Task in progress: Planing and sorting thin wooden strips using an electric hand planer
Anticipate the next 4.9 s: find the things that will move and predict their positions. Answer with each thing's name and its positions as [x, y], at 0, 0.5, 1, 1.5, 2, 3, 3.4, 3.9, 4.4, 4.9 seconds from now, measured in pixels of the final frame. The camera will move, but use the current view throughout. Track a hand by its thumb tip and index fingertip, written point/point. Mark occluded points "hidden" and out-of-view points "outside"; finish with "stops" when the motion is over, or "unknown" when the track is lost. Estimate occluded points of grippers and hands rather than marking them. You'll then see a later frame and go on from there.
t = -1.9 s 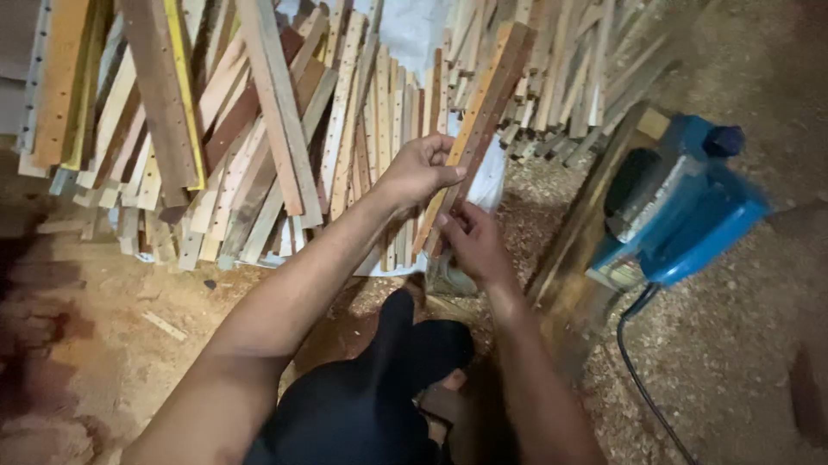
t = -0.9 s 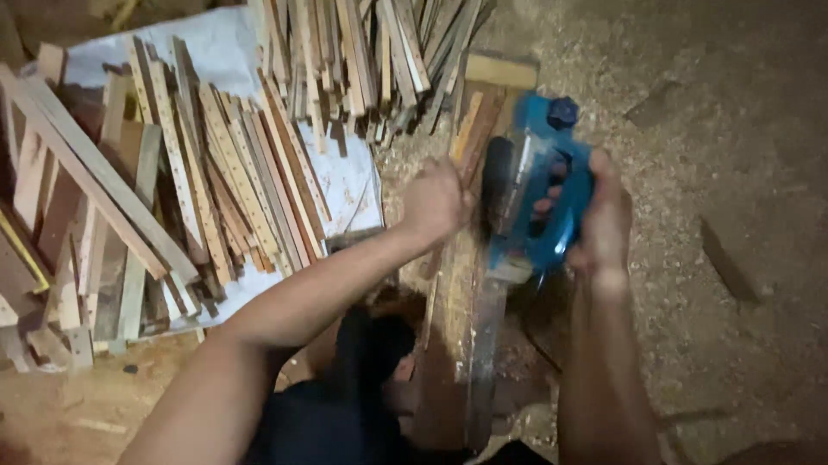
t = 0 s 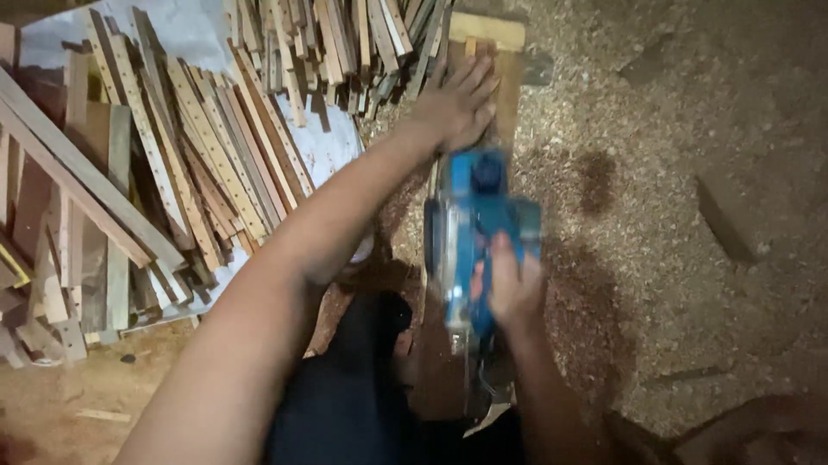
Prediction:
blue electric hand planer: [481, 245] [475, 237] [475, 91] [478, 60] [527, 188] [527, 184] [517, 136] [475, 148] stops
bunch of orange and brown drilled wooden strips: [474, 136] [473, 126] [436, 202] [436, 202] [425, 152] [428, 154] [363, 213] [314, 223] [329, 210] [341, 212]
left hand: [492, 108]/[495, 75] [495, 75]/[494, 61] [374, 56]/[410, 66] [395, 130]/[402, 134] [431, 169]/[419, 167] [451, 176]/[426, 166] [411, 207]/[414, 196] [412, 201]/[409, 186] [412, 203]/[407, 177] [412, 206]/[409, 190]
right hand: [501, 242]/[484, 264] [489, 239]/[473, 260] [519, 26]/[490, 78] outside/[503, 16] [589, 149]/[549, 177] [619, 133]/[567, 151] [580, 88]/[546, 106] [411, 253]/[425, 231] [396, 279]/[416, 260] [395, 257]/[405, 250]

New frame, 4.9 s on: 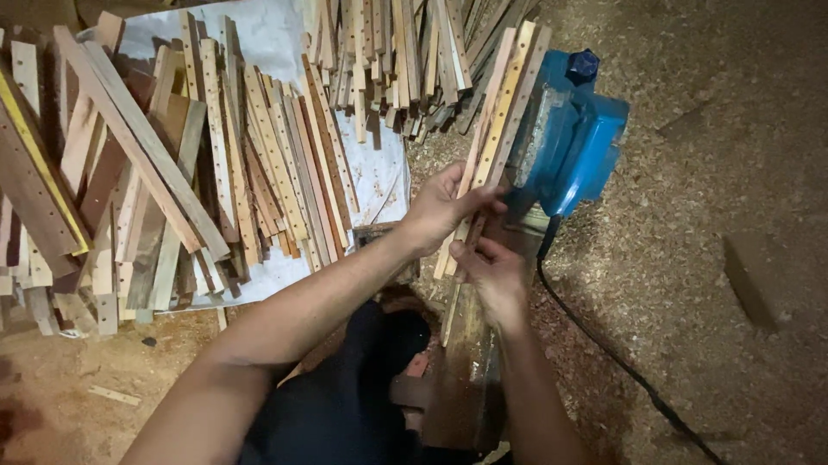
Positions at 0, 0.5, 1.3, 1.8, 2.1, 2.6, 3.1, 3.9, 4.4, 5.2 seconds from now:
blue electric hand planer: [567, 138] [567, 138] [567, 138] [567, 138] [567, 138] [567, 138] [586, 171] [569, 249] [521, 259] [546, 155]
bunch of orange and brown drilled wooden strips: [492, 152] [496, 157] [482, 158] [492, 177] [494, 156] [492, 143] [493, 160] [522, 157] [530, 138] [520, 200]
left hand: [494, 190]/[489, 179] [486, 189]/[481, 178] [494, 192]/[488, 185] [488, 178]/[489, 176] [493, 173]/[483, 159] [498, 174]/[476, 150] [486, 184]/[479, 151] [486, 143]/[540, 159] [491, 130]/[539, 131] [491, 85]/[517, 42]
right hand: [456, 244]/[461, 242] [460, 253]/[470, 250] [455, 256]/[443, 263] [453, 261]/[454, 254] [454, 240]/[465, 239] [519, 196]/[519, 204] [651, 151]/[619, 163] [618, 239]/[579, 251] [545, 263]/[519, 278] [575, 127]/[551, 162]

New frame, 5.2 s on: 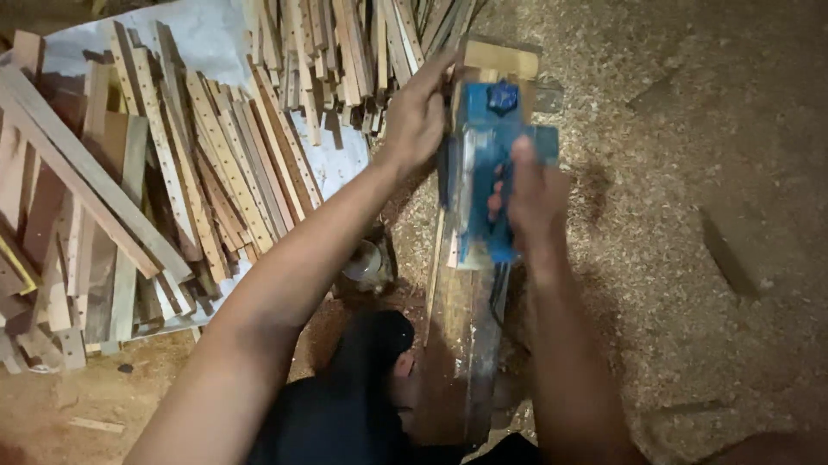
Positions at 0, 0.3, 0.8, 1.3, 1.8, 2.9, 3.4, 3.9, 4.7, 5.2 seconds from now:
blue electric hand planer: [494, 172] [491, 109] [553, 159] [513, 159] [514, 154] [514, 154] [539, 207] [484, 298] [470, 264] [461, 119]
bunch of orange and brown drilled wooden strips: [461, 252] [461, 252] [451, 196] [387, 214] [405, 203] [427, 188] [454, 211] [464, 160] [461, 148] [446, 236]
left hand: [434, 94]/[453, 48] [409, 138]/[422, 117] [475, 193]/[445, 148] [435, 203]/[421, 173] [440, 211]/[425, 204] [455, 188]/[436, 148] [468, 220]/[472, 207] [466, 140]/[489, 124] [484, 105]/[493, 103] [400, 78]/[410, 32]
right hand: [520, 141]/[501, 178] [542, 46]/[513, 92] [620, 96]/[573, 131] [539, 127]/[535, 151] [427, 263]/[438, 257] [539, 210]/[538, 215] [592, 172]/[554, 183] [507, 320]/[493, 342] [487, 274]/[468, 295] [490, 77]/[473, 106]

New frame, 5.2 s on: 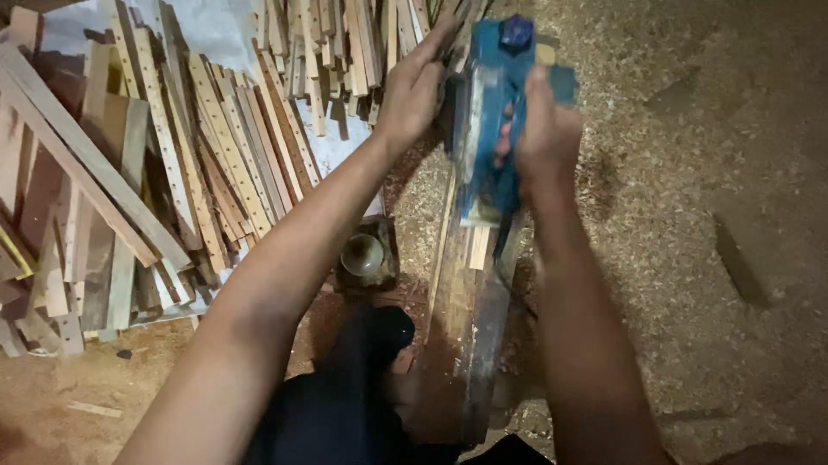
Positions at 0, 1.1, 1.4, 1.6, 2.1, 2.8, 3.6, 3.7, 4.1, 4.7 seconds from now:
blue electric hand planer: [502, 119] [499, 243] [494, 276] [498, 208] [498, 94] [562, 191] [554, 262] [536, 276] [495, 282] [491, 249]
bunch of orange and brown drilled wooden strips: [476, 243] [501, 125] [496, 151] [499, 99] [499, 99] [469, 173] [480, 203] [485, 172] [494, 155] [493, 137]
left hand: [435, 69]/[449, 19] [456, 129]/[513, 118] [455, 124]/[514, 118] [482, 108]/[515, 60] [412, 118]/[416, 63] [481, 204]/[462, 188] [479, 211]/[497, 198] [486, 169]/[521, 157] [466, 135]/[517, 121] [462, 127]/[516, 121]
right hand: [539, 75]/[515, 105] [551, 257]/[512, 254] [513, 285]/[490, 295] [522, 196]/[509, 216] [540, 32]/[512, 80] [638, 161]/[584, 182] [594, 247]/[555, 252] [565, 264]/[524, 294] [518, 302]/[498, 314] [513, 258]/[489, 277]

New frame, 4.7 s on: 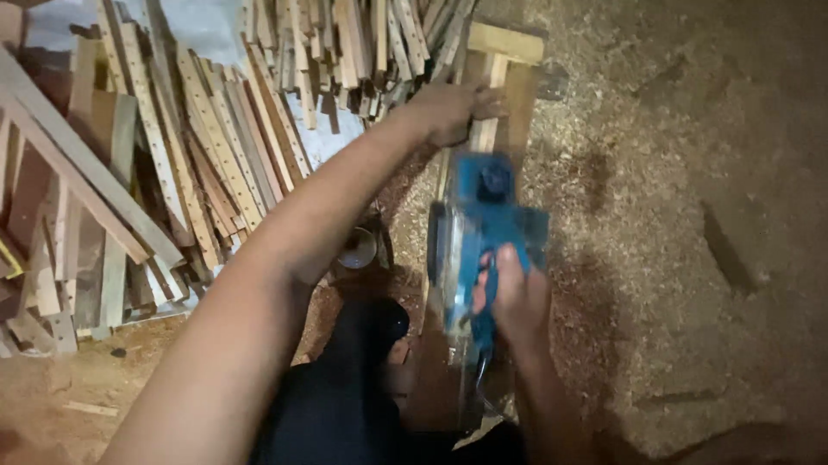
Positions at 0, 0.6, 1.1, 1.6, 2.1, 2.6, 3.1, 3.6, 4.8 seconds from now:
blue electric hand planer: [484, 243] [504, 126] [486, 253] [506, 116] [514, 75] [552, 181] [511, 144] [510, 132] [510, 132]
bunch of orange and brown drilled wooden strips: [484, 129] [467, 238] [483, 131] [469, 237] [469, 237] [454, 164] [431, 176] [293, 94] hidden
left hand: [451, 119]/[505, 113] [450, 67]/[458, 11] [460, 109]/[496, 95] [425, 70]/[450, 13] [396, 130]/[408, 65] [466, 171]/[443, 161] [432, 170]/[425, 174] [356, 97]/[363, 103] [250, 188]/[253, 189]
right hand: [506, 251]/[482, 271] [549, 82]/[508, 119] [506, 257]/[485, 279] [551, 72]/[519, 122] outside/[528, 60] [618, 145]/[572, 166] [565, 104]/[529, 125] [350, 176]/[353, 142] [248, 246]/[277, 211]

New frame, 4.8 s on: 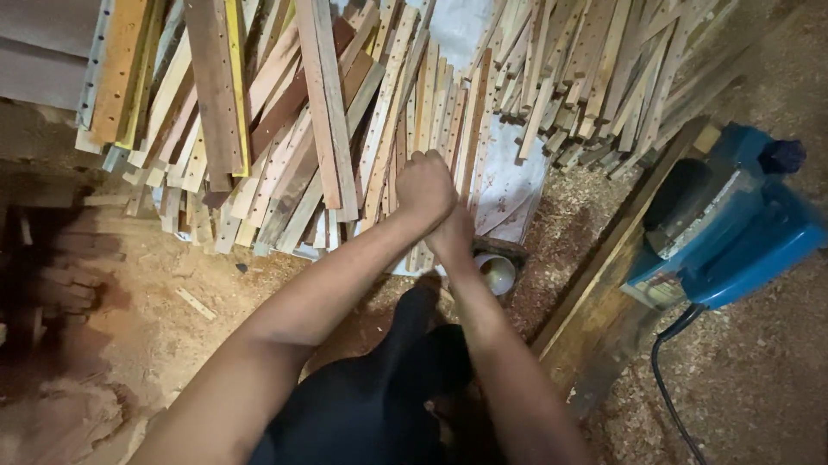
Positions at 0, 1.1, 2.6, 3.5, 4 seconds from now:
blue electric hand planer: [724, 220] [724, 220] [724, 220] [688, 362] [648, 338]
bunch of pale pinkish drilled wooden strips: [446, 152] [445, 175] [623, 209] [658, 247] [673, 233]
left hand: [438, 168]/[437, 170] [432, 159]/[422, 155] [650, 225]/[616, 189] [715, 242]/[709, 181] [720, 228]/[731, 188]
right hand: [412, 214]/[442, 197] [449, 223]/[454, 226] [649, 282]/[665, 272] [752, 385]/[700, 389] [683, 358]/[652, 372]

